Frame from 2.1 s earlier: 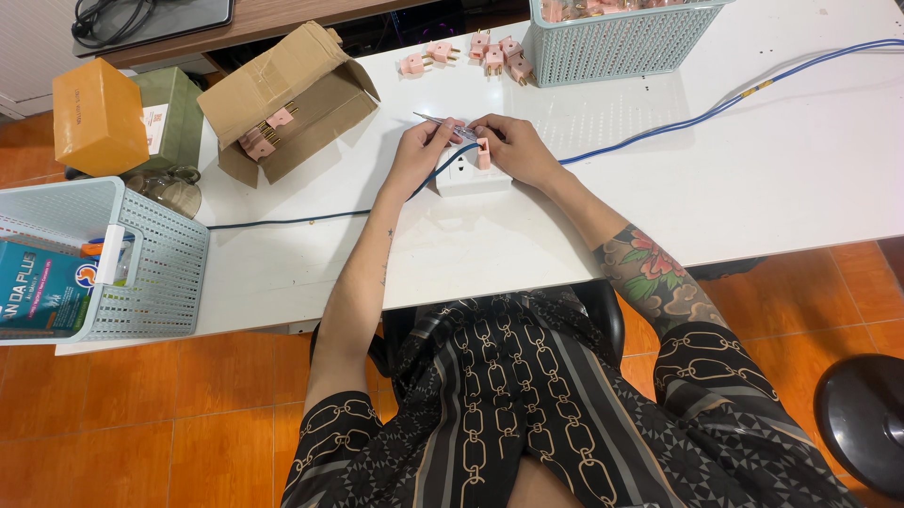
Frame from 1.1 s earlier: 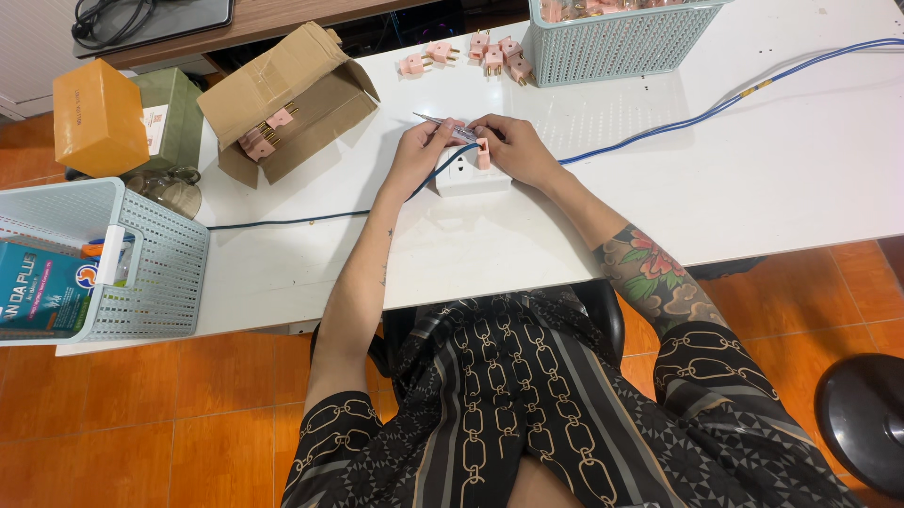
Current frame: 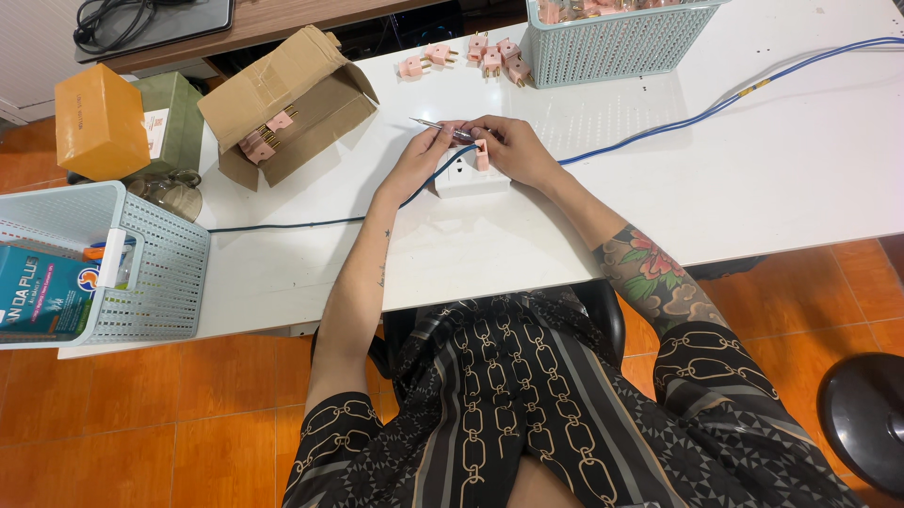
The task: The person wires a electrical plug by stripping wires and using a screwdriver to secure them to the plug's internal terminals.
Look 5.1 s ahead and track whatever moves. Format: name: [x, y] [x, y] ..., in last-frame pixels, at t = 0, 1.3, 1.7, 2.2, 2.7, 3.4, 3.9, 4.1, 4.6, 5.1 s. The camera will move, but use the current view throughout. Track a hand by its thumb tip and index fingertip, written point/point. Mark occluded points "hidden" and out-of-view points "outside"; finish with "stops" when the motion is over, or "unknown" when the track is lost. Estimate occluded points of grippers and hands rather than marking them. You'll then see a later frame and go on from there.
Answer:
clear-handled tester screwdriver: [451, 131] [447, 130] [471, 114] [471, 121] [440, 134] stops
pink plug with blue cable: [482, 155] [482, 155] [482, 155] [482, 155] [482, 155] [476, 140] [478, 122] [478, 124] [415, 80] [430, 94]
white socket box: [472, 171] [472, 171] [472, 171] [472, 171] [470, 160] [471, 157] [472, 153] [471, 156] [485, 109] [528, 95]
left hand: [452, 122]/[470, 123] [453, 120]/[470, 122] [453, 128]/[438, 115] [472, 198]/[475, 134] [470, 180]/[473, 129] [478, 180]/[470, 127] [479, 179]/[463, 122] [462, 136]/[455, 145] [389, 103]/[406, 111] [410, 106]/[428, 108]
right hand: [474, 130]/[462, 130] [468, 134]/[459, 129] [486, 120]/[482, 107] [498, 126]/[490, 113] [485, 121]/[477, 108] [470, 144]/[474, 137] [472, 130]/[468, 105] [475, 134]/[468, 99] [482, 137]/[488, 87] [519, 115]/[535, 81]

